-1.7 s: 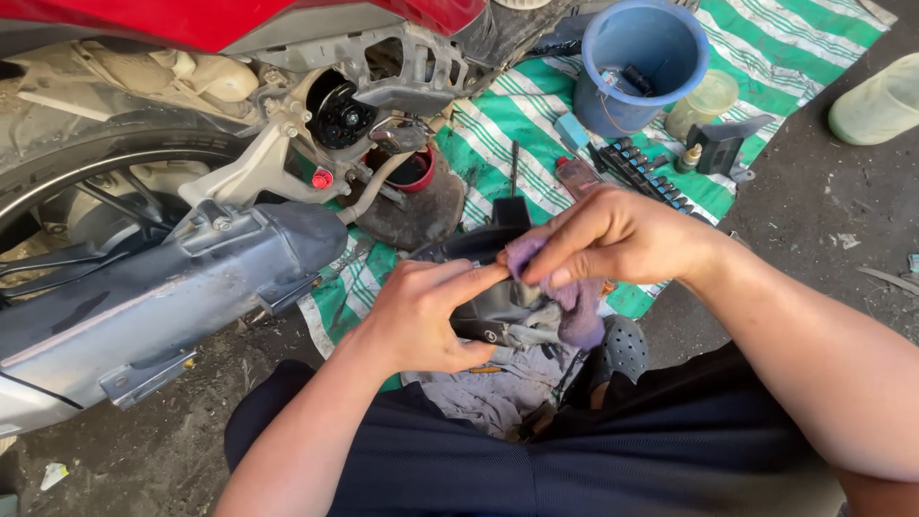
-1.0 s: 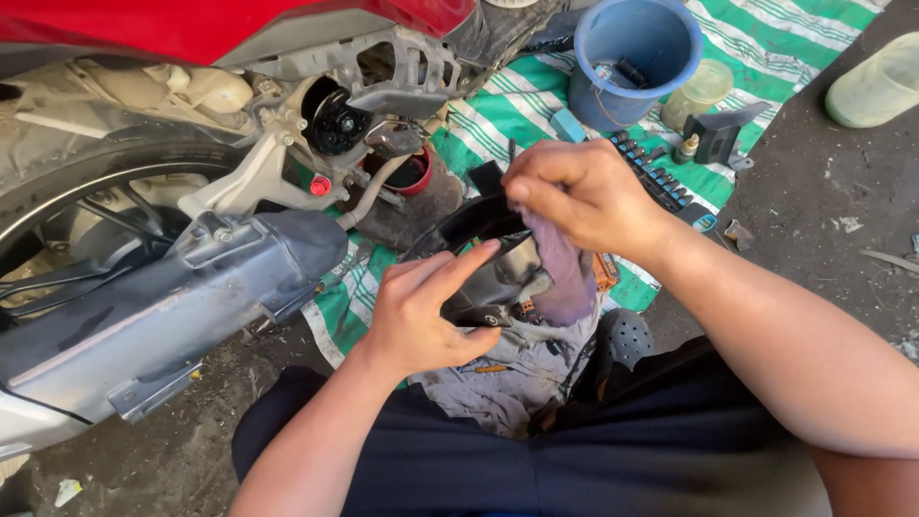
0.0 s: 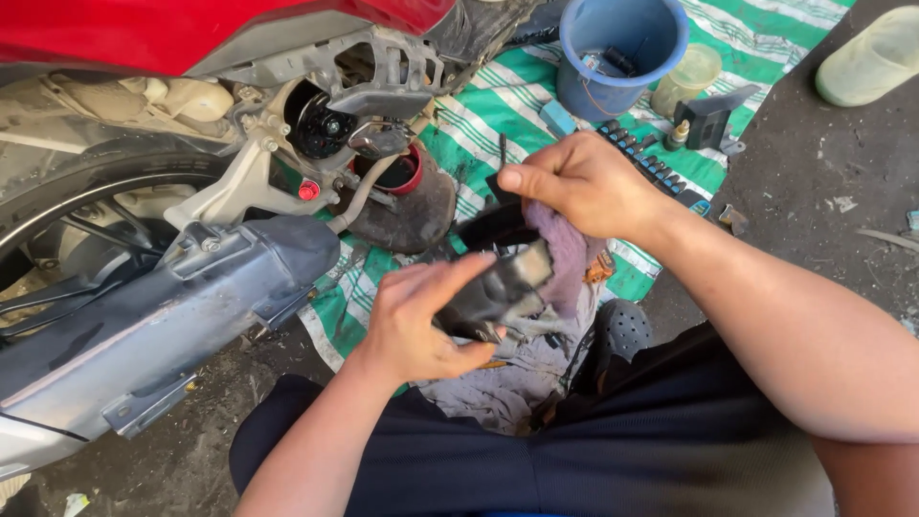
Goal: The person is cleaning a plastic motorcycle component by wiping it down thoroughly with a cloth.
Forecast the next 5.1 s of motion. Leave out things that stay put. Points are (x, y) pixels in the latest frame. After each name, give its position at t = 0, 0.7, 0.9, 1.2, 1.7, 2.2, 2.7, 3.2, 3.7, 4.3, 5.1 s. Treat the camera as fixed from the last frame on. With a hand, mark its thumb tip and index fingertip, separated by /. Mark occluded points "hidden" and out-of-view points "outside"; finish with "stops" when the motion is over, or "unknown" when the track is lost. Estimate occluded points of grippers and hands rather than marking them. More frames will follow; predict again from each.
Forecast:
black plastic motorcycle shroud: (495, 266) (453, 197) (444, 180) (455, 205) (449, 203) (471, 214) (471, 222) (459, 224) (449, 211) (416, 208) (502, 241)
purple cloth: (563, 256) (595, 202) (593, 218) (497, 218) (523, 240) (544, 248) (546, 263) (512, 223) (500, 236) (550, 292) (544, 165)
left hand: (505, 330)/(492, 253) (517, 309)/(498, 253) (523, 290)/(490, 248) (543, 285)/(503, 250) (544, 284)/(505, 251) (519, 328)/(499, 289) (517, 337)/(500, 289) (518, 331)/(501, 280) (513, 325)/(504, 255) (530, 290)/(492, 251) (458, 347)/(402, 230)
right hand: (509, 178)/(546, 213) (618, 77)/(598, 156) (606, 102)/(594, 127) (499, 258)/(494, 223) (518, 271)/(509, 257) (532, 269)/(534, 198) (535, 264)/(532, 242) (528, 263)/(516, 236) (524, 265)/(501, 244) (552, 259)/(564, 224) (559, 177)/(545, 169)

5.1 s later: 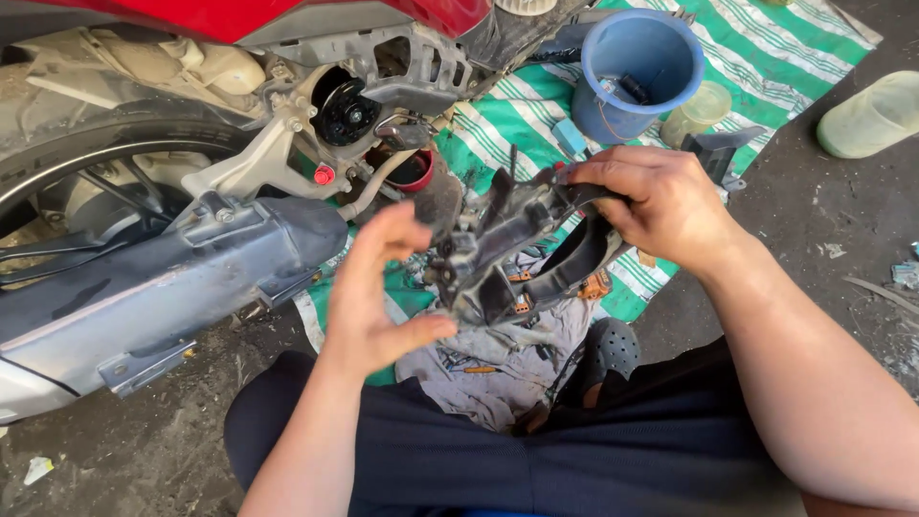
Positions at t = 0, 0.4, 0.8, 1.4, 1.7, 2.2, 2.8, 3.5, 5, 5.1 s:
black plastic motorcycle shroud: (520, 244) (522, 259) (499, 237) (502, 233) (487, 220) (486, 217) (485, 203) (482, 220) (503, 238) (499, 237)
purple cloth: (570, 175) (595, 195) (521, 188) (528, 220) (661, 209) (488, 224) (491, 252) (494, 281) (540, 232) (543, 237)
left hand: (471, 341)/(428, 221) (530, 344)/(479, 228) (531, 319)/(477, 220) (513, 304)/(475, 210) (505, 283)/(460, 209) (457, 242)/(481, 209) (480, 250)/(481, 214) (443, 239)/(460, 211) (471, 252)/(488, 213) (474, 256)/(489, 218)
right hand: (583, 188)/(570, 179) (576, 187)/(588, 127) (493, 243)/(503, 195) (548, 270)/(509, 246) (741, 159)/(726, 108) (500, 253)/(495, 209) (535, 275)/(520, 215) (537, 307)/(481, 268) (537, 210)/(515, 198) (539, 220)/(514, 201)

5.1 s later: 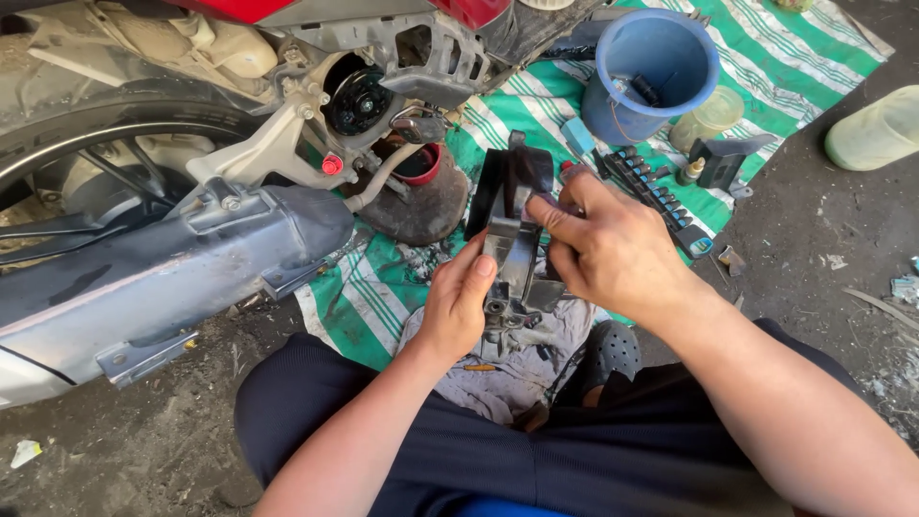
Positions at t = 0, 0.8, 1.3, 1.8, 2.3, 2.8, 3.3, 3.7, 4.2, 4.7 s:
black plastic motorcycle shroud: (511, 241) (524, 242) (522, 253) (521, 242) (523, 248) (525, 263) (511, 267) (507, 275) (511, 274) (503, 281)
purple cloth: (557, 244) (582, 274) (591, 285) (573, 253) (572, 267) (582, 283) (574, 226) (494, 232) (537, 209) (491, 233)
left hand: (486, 260)/(501, 222) (514, 285)/(526, 239) (515, 284)/(528, 242) (506, 286)/(517, 242) (509, 287)/(520, 247) (499, 279)/(520, 248) (454, 249)/(485, 232) (458, 261)/(484, 232) (471, 268)/(497, 230) (470, 259)/(490, 239)
right hand: (554, 227)/(529, 206) (539, 236)/(527, 218) (563, 230)/(555, 219) (549, 231)/(576, 201) (547, 234)/(538, 225) (542, 239)/(543, 230) (550, 219)/(552, 203) (523, 276)/(486, 246) (563, 247)/(537, 212) (522, 271)/(494, 240)

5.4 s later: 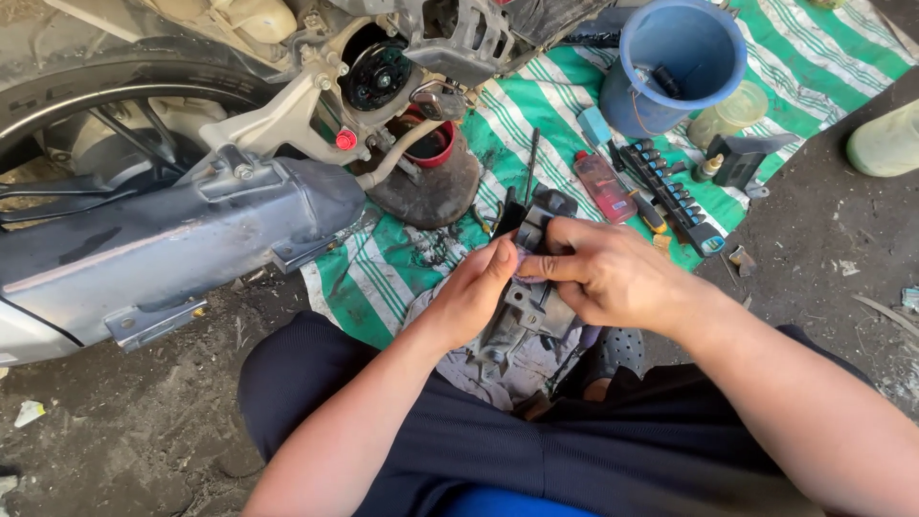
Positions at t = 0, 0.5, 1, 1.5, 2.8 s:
black plastic motorcycle shroud: (524, 280) (521, 267) (534, 250) (531, 226) (503, 249)
purple cloth: (527, 267) (521, 262) (534, 254) (569, 334) (522, 232)
left hand: (504, 251)/(525, 235) (492, 250)/(514, 227) (512, 237)/(525, 209) (518, 244)/(527, 207) (492, 207)/(488, 193)
right hand: (559, 275)/(514, 268) (559, 297)/(510, 272) (575, 290)/(526, 258) (571, 321)/(531, 286) (535, 279)/(528, 232)

